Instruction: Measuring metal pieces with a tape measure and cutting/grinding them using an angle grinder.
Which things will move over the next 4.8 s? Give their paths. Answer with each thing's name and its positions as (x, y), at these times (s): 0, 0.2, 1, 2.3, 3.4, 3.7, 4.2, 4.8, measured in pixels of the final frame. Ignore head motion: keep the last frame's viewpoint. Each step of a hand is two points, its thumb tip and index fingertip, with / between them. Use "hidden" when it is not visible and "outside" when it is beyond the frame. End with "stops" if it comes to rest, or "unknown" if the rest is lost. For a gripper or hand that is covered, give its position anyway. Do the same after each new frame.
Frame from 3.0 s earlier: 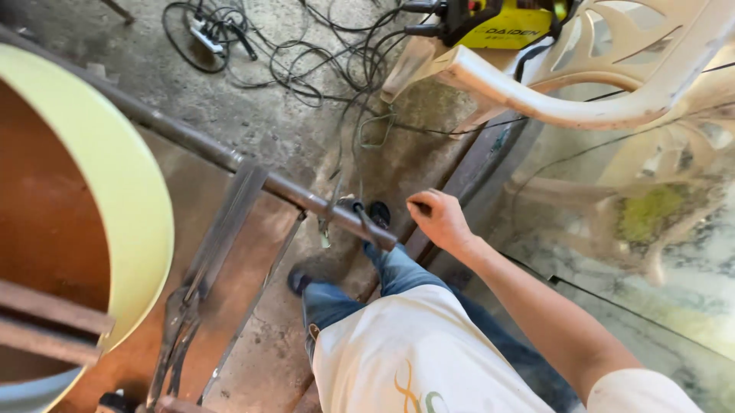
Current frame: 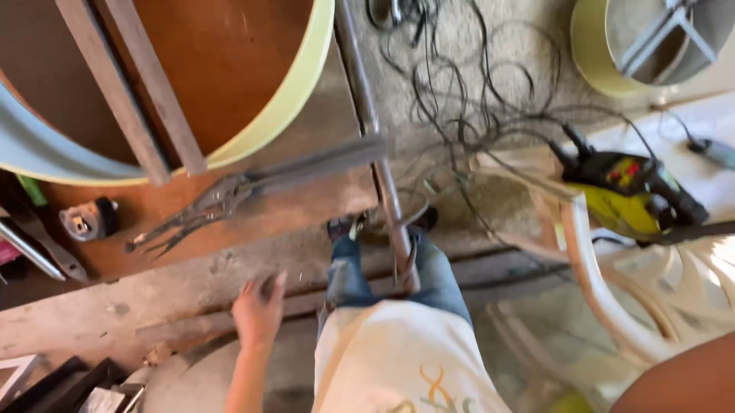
teal angle grinder: hidden hidden (525, 311) (473, 217) (457, 195) (457, 193) (457, 197) (458, 202)
left hand: (284, 285)/(273, 280) (426, 290)/(413, 256) (477, 393)/(493, 347) (362, 152)/(344, 149) (362, 149)/(345, 149) (361, 149)/(345, 150) (365, 162)/(349, 151) (362, 166)/(350, 159)

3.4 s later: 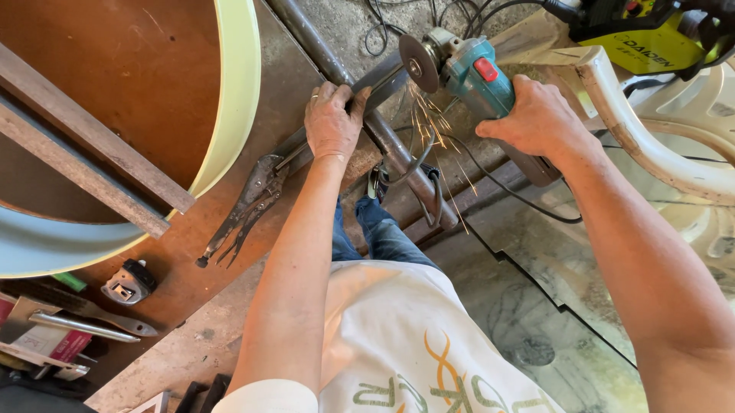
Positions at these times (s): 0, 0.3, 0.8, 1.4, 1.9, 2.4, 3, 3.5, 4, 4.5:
left hand: (368, 90)/(351, 100) (367, 91)/(351, 101) (376, 102)/(356, 100) (374, 109)/(360, 108) (376, 109)/(361, 107) (377, 104)/(361, 104) stops

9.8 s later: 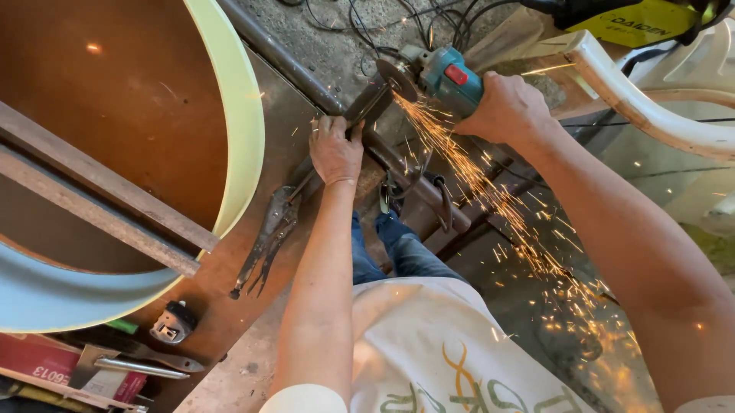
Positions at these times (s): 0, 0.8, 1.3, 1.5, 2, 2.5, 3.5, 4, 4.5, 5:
teal angle grinder: (456, 86) (452, 84) (453, 86) (454, 86) (459, 89) (456, 87) (456, 90) (456, 90) (459, 91) (505, 85)
right hand: (456, 131)/(491, 98) (456, 128)/(485, 96) (458, 128)/(486, 98) (456, 129)/(486, 97) (463, 133)/(491, 103) (456, 131)/(487, 100) (459, 134)/(486, 102) (460, 133)/(488, 102) (458, 135)/(490, 105) (495, 125)/(515, 97)

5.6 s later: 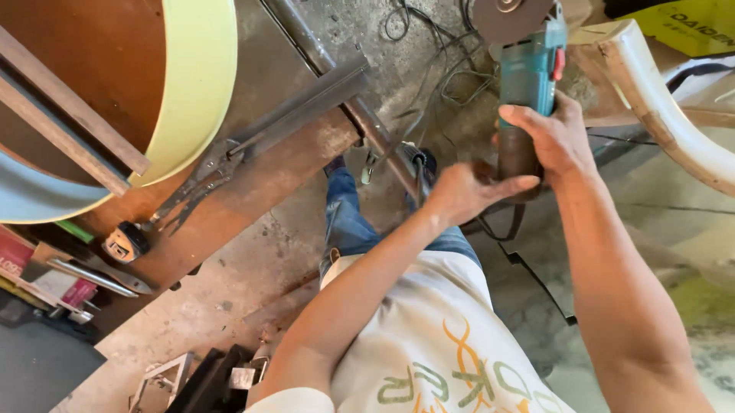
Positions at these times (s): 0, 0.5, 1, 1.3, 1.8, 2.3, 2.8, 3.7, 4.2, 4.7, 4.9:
teal angle grinder: (526, 89) (469, 106) (411, 100) (409, 98) (408, 97) (433, 77) (412, 75) (402, 68) (400, 66) (409, 72) (406, 71)
left hand: (520, 185)/(482, 175) (423, 172)/(407, 178) (311, 89)/(299, 80) (311, 90)/(301, 83) (312, 92)/(302, 86) (311, 99)/(295, 93) (313, 114)/(282, 107) (309, 112)/(283, 101) stops
right hand: (509, 112)/(515, 99) (455, 124)/(447, 107) (396, 128)/(415, 102) (395, 126)/(415, 104) (393, 122)/(414, 98) (425, 106)/(443, 76) (413, 101)/(422, 68) (401, 98)/(410, 69) (398, 95)/(407, 70) (403, 101)/(407, 79) (402, 101)/(407, 82)

